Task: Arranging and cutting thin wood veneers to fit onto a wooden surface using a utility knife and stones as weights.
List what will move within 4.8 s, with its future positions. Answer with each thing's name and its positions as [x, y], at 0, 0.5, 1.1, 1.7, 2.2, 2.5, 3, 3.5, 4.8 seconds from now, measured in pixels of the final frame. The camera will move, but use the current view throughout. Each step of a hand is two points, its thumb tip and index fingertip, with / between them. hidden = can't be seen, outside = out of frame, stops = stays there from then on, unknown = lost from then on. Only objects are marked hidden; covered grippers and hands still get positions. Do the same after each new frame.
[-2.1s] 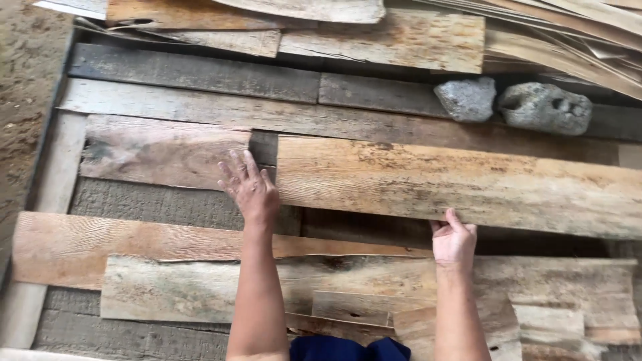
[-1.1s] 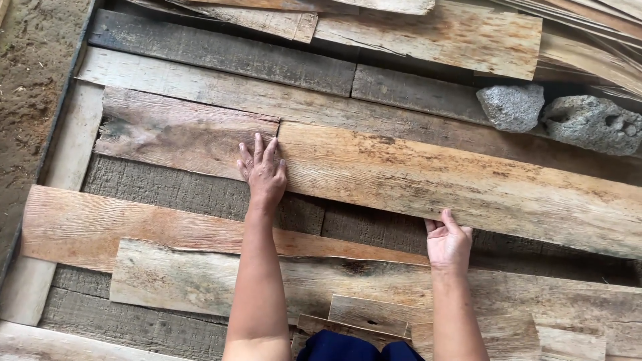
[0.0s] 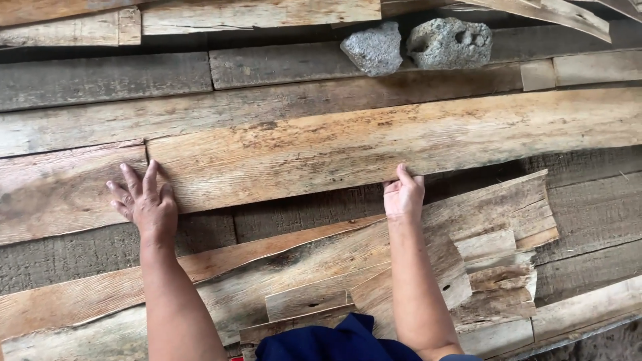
long tan veneer with dark speckles: [411, 140] [410, 141] [410, 140] [417, 135] [415, 134] [405, 138] [395, 141] [395, 144] [402, 139]
left hand: [165, 187]/[157, 164] [170, 187]/[161, 165] [170, 189]/[163, 164] [170, 186]/[153, 161] [170, 186]/[154, 161] [169, 188]/[152, 163] [167, 186]/[151, 161] [169, 194]/[158, 158] [291, 176]/[278, 152]
right hand: [404, 167]/[407, 168] [399, 164]/[400, 167] [399, 163]/[396, 167] [432, 159]/[447, 158] [435, 158]/[455, 169] [344, 162]/[361, 137] [338, 162]/[356, 140] [337, 163]/[358, 138] [335, 157]/[354, 137]

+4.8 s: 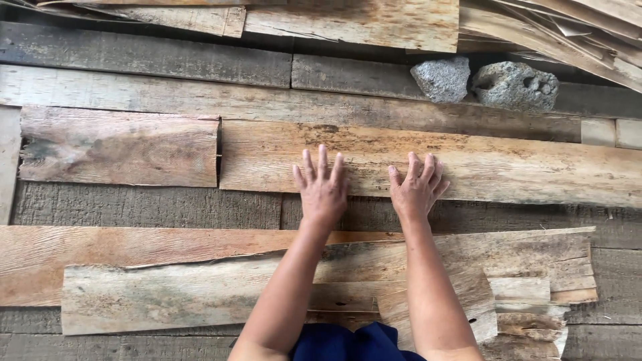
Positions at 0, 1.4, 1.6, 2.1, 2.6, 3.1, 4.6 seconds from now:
long tan veneer with dark speckles: [456, 166] [433, 170] [442, 169] [473, 159] stops
left hand: [347, 178]/[339, 154] [249, 160]/[217, 143] [249, 161]/[216, 144] [309, 190]/[287, 161] [358, 213]/[347, 181] [393, 195]/[375, 166] [414, 142]/[399, 116]
right hand: [390, 169]/[412, 154] [389, 170]/[413, 154] [391, 169]/[414, 152] [397, 184]/[410, 168] [434, 218]/[442, 204] [456, 202]/[462, 189] [418, 92]/[450, 71]

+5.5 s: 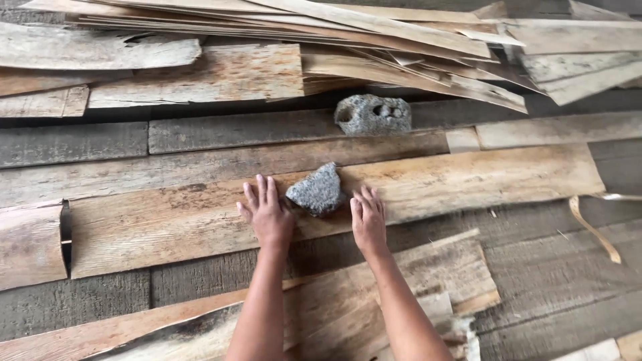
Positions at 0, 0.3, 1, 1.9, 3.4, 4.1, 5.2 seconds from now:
long orange-brown veneer: [191, 308] [191, 308] [191, 308] [191, 308] [138, 337] [137, 319] [137, 305]
long pale veneer with greenish stains: [301, 306] [301, 306] [301, 306] [231, 307] [303, 321] stops
left hand: [283, 202]/[270, 177] [290, 226]/[270, 205] [292, 287]/[283, 266] [288, 323]/[289, 318] [222, 357]/[214, 349] [167, 350]/[162, 356] outside
right hand: [352, 202]/[352, 193] [383, 225]/[402, 207] [376, 269]/[375, 247] [325, 308]/[326, 293] [223, 322]/[221, 282] [214, 278]/[214, 268] [103, 352]/[95, 306]

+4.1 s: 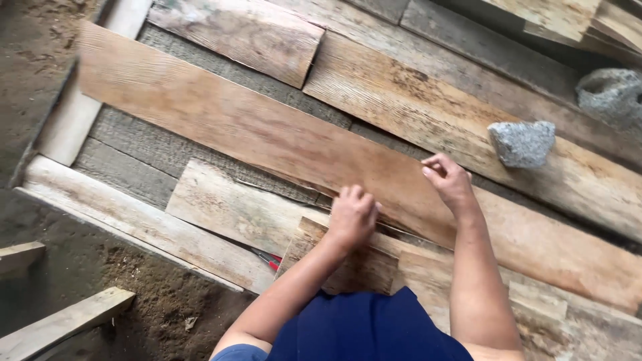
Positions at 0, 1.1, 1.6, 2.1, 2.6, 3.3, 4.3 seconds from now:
long orange-brown veneer: [356, 168] [381, 159] [380, 156] [366, 142] [369, 146] [364, 149] [398, 166]
left hand: [377, 206]/[368, 208] [249, 128]/[227, 109] [198, 107]/[171, 85] [191, 102]/[175, 81] [196, 97]/[181, 78] [191, 92]/[177, 74] [198, 70]/[185, 53]
right hand: [420, 172]/[422, 164] [325, 177]/[332, 138] [307, 138]/[319, 118] [293, 98]/[309, 94] [296, 96]/[310, 91] [289, 94]/[300, 86] [367, 183]/[384, 191]

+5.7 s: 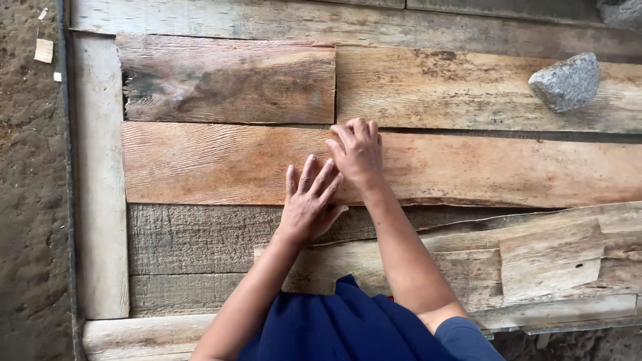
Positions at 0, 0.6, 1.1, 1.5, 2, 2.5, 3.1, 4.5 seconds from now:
long orange-brown veneer: [416, 167] [411, 169] [409, 167] [408, 165] [401, 162] [391, 167] [373, 172] [318, 178]
left hand: [344, 208]/[342, 176] [345, 206]/[344, 179] [346, 205]/[345, 180] [346, 204]/[345, 179] [341, 202]/[337, 176] [337, 208]/[329, 171] [154, 167]/[125, 154] [159, 159]/[129, 136]
right hand: [330, 142]/[335, 129] [322, 137]/[334, 133] [320, 134]/[329, 130] [320, 133]/[329, 130] [317, 128]/[324, 126] [323, 132]/[328, 129] [324, 128]/[328, 128] [188, 158]/[183, 126]

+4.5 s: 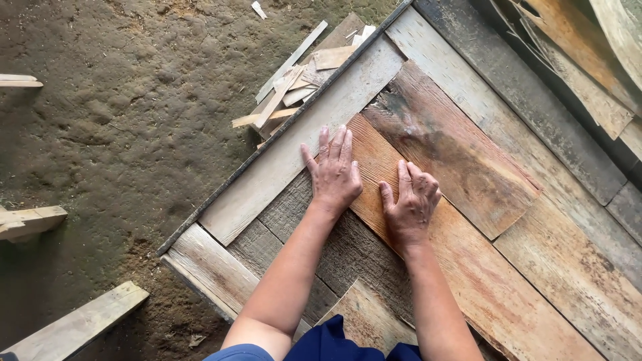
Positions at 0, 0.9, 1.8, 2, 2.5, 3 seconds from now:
long orange-brown veneer: [497, 296] [494, 293] [500, 300] [508, 313] [540, 358] [516, 334]
left hand: [353, 164]/[349, 132] [351, 166]/[354, 127] [379, 195]/[395, 164] [398, 203]/[398, 169] [440, 284]/[463, 262] [462, 333]/[492, 309]
right hand: [379, 183]/[399, 161] [378, 183]/[399, 161] [386, 193]/[393, 169] [400, 227]/[420, 205] [455, 287]/[489, 274] outside/[530, 340]

